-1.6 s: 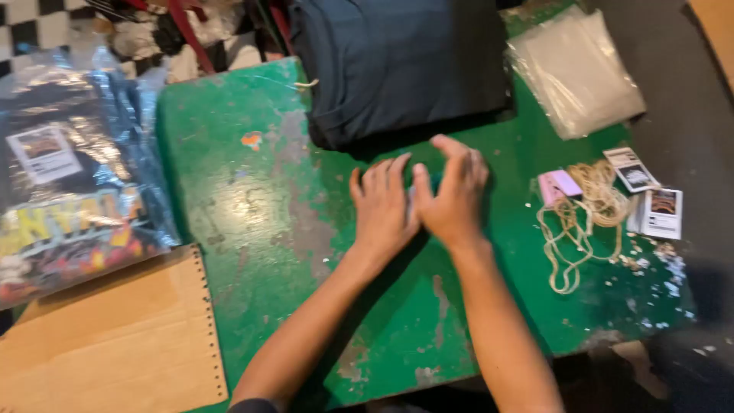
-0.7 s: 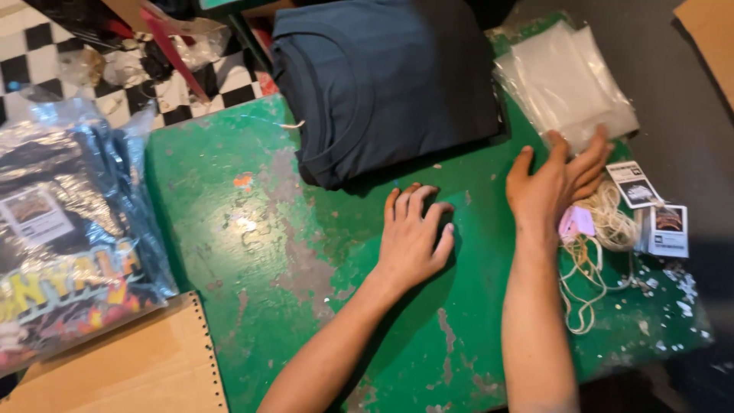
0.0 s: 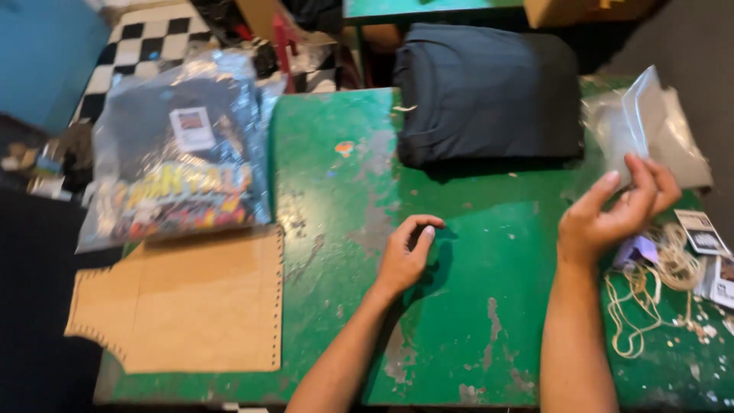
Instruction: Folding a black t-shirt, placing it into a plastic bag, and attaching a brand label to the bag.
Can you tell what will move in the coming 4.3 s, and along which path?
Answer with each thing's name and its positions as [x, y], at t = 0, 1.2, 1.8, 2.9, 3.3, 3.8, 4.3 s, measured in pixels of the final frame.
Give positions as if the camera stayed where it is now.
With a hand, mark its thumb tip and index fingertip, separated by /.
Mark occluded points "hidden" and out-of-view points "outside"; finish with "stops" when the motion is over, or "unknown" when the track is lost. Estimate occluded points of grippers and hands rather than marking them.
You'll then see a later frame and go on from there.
clear plastic bag: [637, 126] [437, 216] [411, 245] [369, 252] [303, 311] [257, 363] [373, 394]
left hand: [430, 228]/[441, 224] [449, 247]/[426, 209] [330, 229]/[333, 228] [328, 262]/[330, 239] [343, 328]/[340, 307] outside [336, 307]/[326, 271]
right hand: [620, 175]/[629, 157] [463, 210]/[467, 203] [506, 192]/[510, 179] [435, 188]/[429, 186] [246, 184]/[242, 184] [200, 342]/[151, 340] [425, 255]/[418, 237]

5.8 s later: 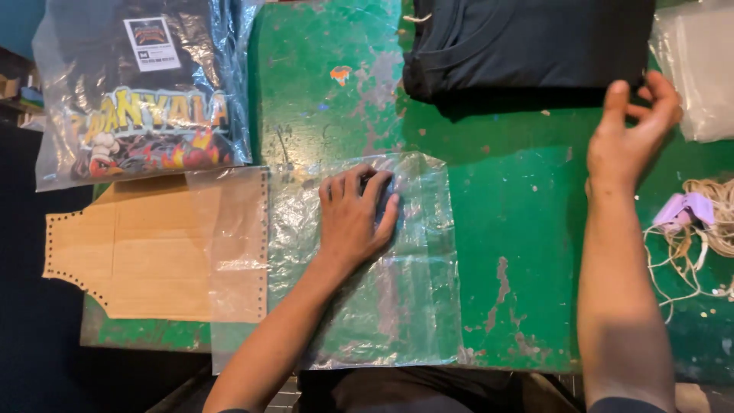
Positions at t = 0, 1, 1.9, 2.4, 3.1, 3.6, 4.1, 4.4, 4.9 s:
clear plastic bag: [333, 266] [313, 285] [313, 285] [313, 285] [313, 285] [287, 261] [289, 252] [292, 240] [304, 213]
folded black t-shirt: [530, 37] [555, 71] [560, 262] [561, 269] [546, 195] [495, 174] [442, 153] [460, 148] [446, 155]
left hand: [395, 199]/[387, 175] [393, 188]/[387, 161] [527, 323]/[528, 318] [514, 208]/[496, 162] [488, 209]/[497, 180] [392, 224]/[402, 201] [385, 202]/[381, 181] [383, 198]/[382, 170] [386, 164]/[386, 152]
right hand: [624, 86]/[652, 75] [601, 169]/[602, 178] [583, 303]/[632, 315] [617, 274]/[687, 247] [500, 198]/[516, 142] [487, 205]/[522, 131] [436, 192]/[450, 137] [472, 188]/[494, 132] [497, 202]/[482, 176]

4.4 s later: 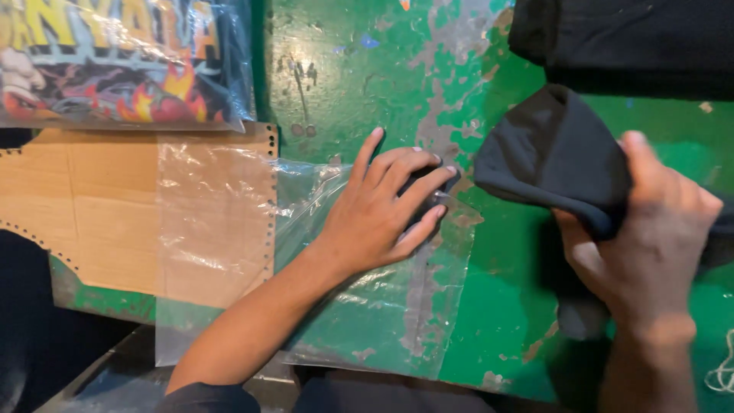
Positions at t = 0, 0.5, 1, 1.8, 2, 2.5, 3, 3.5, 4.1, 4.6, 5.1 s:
clear plastic bag: [315, 258] [335, 223] [374, 196] [360, 215] [368, 213] [377, 212] [399, 220] [360, 253] [443, 295] [436, 302] [450, 315]
folded black t-shirt: [596, 178] [576, 219] [524, 268] [549, 272] [538, 274] [509, 245] [506, 241] [449, 258] [469, 248] [434, 252] [472, 233]
left hand: [443, 208]/[452, 170] [458, 160]/[462, 140] [465, 151]/[471, 126] [439, 233]/[453, 225] [432, 246]/[455, 240] [432, 259]/[461, 250] [452, 291]/[492, 284] outside/[570, 412] outside outside [517, 399]/[546, 374]
right hand: [562, 204]/[631, 137] [593, 233]/[588, 197] [570, 275]/[524, 250] [594, 283]/[554, 251] [579, 284]/[544, 248] [545, 272]/[510, 232] [531, 265]/[490, 231] [500, 323]/[486, 278] [473, 266]/[484, 222] [439, 242]/[487, 178] [522, 220]/[516, 195]

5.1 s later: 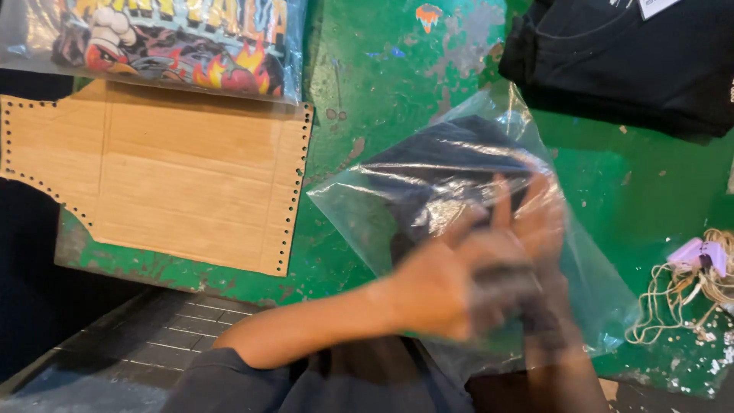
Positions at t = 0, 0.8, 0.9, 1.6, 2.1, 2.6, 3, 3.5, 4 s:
clear plastic bag: [476, 235] [478, 237] [481, 241] [480, 232] [470, 226] [467, 221] [436, 228] [422, 235] [429, 284]
folded black t-shirt: [464, 212] [466, 221] [468, 221] [467, 216] [465, 209] [460, 195] [435, 203] [428, 212] [439, 262]
left hand: [514, 305]/[536, 280] [383, 172]/[382, 147] [378, 166]/[380, 149] [385, 178]/[375, 140] [394, 190]/[398, 150] [429, 167]/[432, 109] [429, 193]/[435, 140] [428, 244]/[442, 194] [419, 273]/[446, 229]
right hand: [503, 204]/[501, 180] [441, 208]/[461, 162] [422, 223]/[448, 156] [414, 181]/[431, 116] [415, 282]/[448, 222] [413, 269]/[452, 211] [405, 290]/[427, 241] [510, 251]/[530, 228] [523, 342]/[526, 326]

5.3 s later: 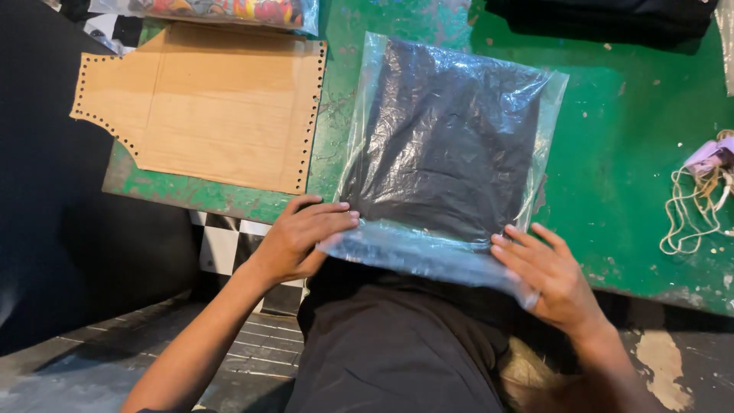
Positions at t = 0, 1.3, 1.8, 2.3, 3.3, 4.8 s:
clear plastic bag: [447, 166] [459, 135] [455, 145] [447, 178] [462, 143] [442, 138]
folded black t-shirt: [447, 143] [459, 133] [455, 140] [455, 142] [467, 121] [443, 116]
bunch of brand label tags: hidden hidden hidden hidden outside [590, 155]
left hand: [338, 235]/[357, 223] [361, 155]/[347, 167] [355, 193]/[352, 199] [370, 161]/[348, 125] [639, 213]/[635, 207] [605, 147]/[611, 139]
right hand: [508, 272]/[490, 251] [523, 188]/[533, 197] [543, 219]/[549, 217] [527, 182]/[540, 152] outside outside

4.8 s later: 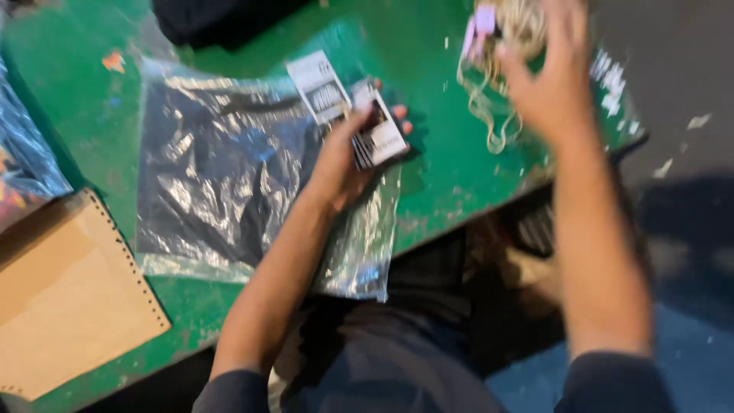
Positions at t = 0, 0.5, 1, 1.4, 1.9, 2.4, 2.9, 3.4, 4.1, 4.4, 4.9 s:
bunch of brand label tags: [365, 120] [383, 127] [379, 113] [386, 106] [403, 108] [407, 108] [401, 118] [398, 123] [232, 103] [177, 100] [186, 107]
bundle of beige twine: [514, 40] [508, 65] [502, 88] [524, 68] [477, 29] stops
left hand: [368, 107]/[379, 87] [374, 124]/[406, 108] [371, 108]/[399, 103] [382, 111]/[388, 95] [392, 137]/[409, 86] [396, 125]/[405, 94] [365, 111]/[404, 109] [400, 125]/[391, 75] [214, 106]/[222, 38] [189, 114]/[182, 69] [195, 125]/[165, 82]

